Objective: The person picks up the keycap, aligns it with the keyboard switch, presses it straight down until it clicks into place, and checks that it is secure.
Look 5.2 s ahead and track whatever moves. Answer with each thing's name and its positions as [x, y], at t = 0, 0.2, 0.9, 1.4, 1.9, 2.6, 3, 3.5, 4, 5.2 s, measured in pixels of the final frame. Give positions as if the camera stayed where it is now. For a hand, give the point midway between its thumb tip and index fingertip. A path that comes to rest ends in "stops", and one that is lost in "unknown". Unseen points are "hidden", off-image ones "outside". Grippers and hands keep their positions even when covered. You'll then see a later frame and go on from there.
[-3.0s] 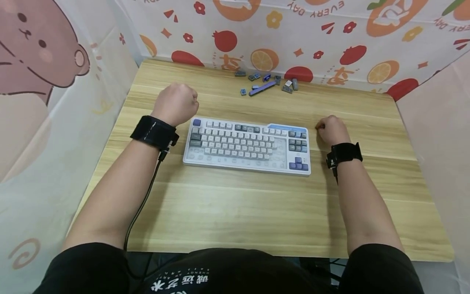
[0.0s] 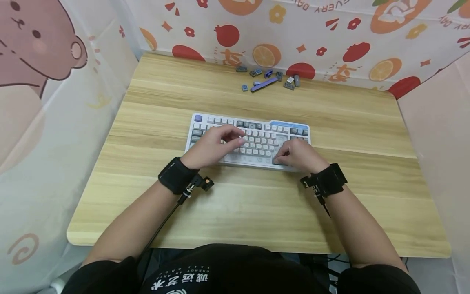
purple spacebar keycap: [264, 85] [264, 85] [257, 88] [264, 104] [231, 139] [231, 149] [231, 156] [233, 156] [234, 156] [241, 159]
left hand: [232, 139] [212, 138] [178, 154] [190, 149] [213, 139] [210, 150] [209, 156] stops
right hand: [263, 162] [264, 162] [249, 87] [253, 106] [220, 141] [234, 152] [231, 160] [233, 160] [233, 159] [228, 102]

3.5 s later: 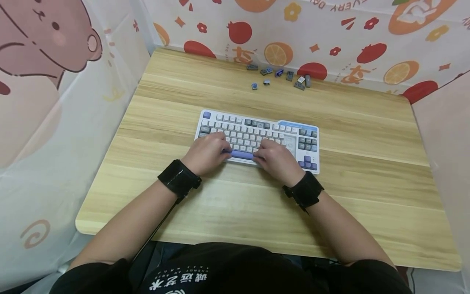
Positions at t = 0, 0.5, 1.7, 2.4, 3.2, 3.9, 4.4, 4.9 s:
small light blue keycap: [254, 86] [254, 86] hidden [253, 101] [251, 132] [292, 152] [280, 160] [268, 159]
left hand: [218, 154] [215, 153] [217, 155] [215, 156] [239, 138] [249, 149] [249, 153] [245, 159]
right hand: [241, 159] [241, 158] [238, 100] [239, 102] [238, 133] [279, 153] [268, 161] [257, 161]

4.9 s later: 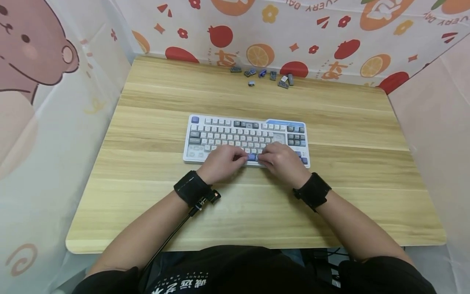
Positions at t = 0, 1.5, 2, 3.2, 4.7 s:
small light blue keycap: [251, 83] [255, 83] hidden [248, 142] [231, 160]
left hand: [236, 160] [240, 92] [243, 87] [235, 139] [216, 162]
right hand: [247, 161] [246, 165] [247, 168] [234, 148] [217, 170]

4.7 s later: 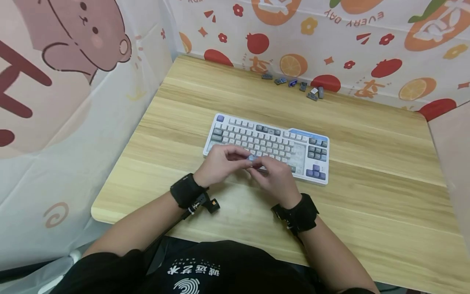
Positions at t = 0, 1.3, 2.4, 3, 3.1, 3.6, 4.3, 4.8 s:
small light blue keycap: [252, 158] [224, 152] stops
wide gray keycap: [312, 97] [312, 97] [314, 99] [309, 111] [305, 115] [292, 138] [288, 150] [285, 151]
left hand: [238, 159] [212, 161] [211, 165] [213, 161] [213, 159] [241, 148] [273, 144] [270, 145]
right hand: [237, 167] [257, 156] [300, 104] [296, 107] [291, 112] [282, 136] [279, 150] [274, 152]

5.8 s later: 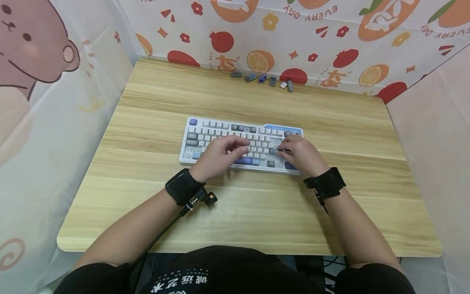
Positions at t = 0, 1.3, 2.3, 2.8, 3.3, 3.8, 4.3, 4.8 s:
long gray keycap: [289, 86] [289, 86] [289, 86] [289, 85] [283, 98] [281, 107] [264, 127] [261, 138]
left hand: [237, 148] [243, 157] [232, 165] [230, 170] [232, 167] [231, 167] [242, 137] [246, 138]
right hand: [265, 153] [263, 150] [271, 119] [274, 97] [277, 101] [270, 109] [251, 125] [255, 137]

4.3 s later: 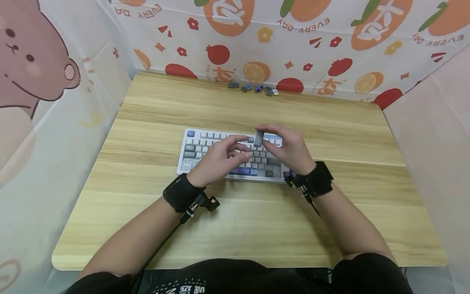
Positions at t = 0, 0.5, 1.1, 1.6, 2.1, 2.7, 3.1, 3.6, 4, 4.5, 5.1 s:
long gray keycap: [259, 137] [257, 149] [251, 155] [278, 157] [276, 166] [276, 165] [276, 165] [275, 165] [273, 165] stops
left hand: [238, 147] [242, 149] [246, 156] [252, 156] [254, 164] [255, 165] [254, 165] [251, 164] [253, 164] [253, 179] [240, 181]
right hand: [248, 135] [251, 147] [244, 152] [266, 158] [265, 167] [264, 166] [267, 169] [268, 167] [266, 168] [256, 102] [247, 102]

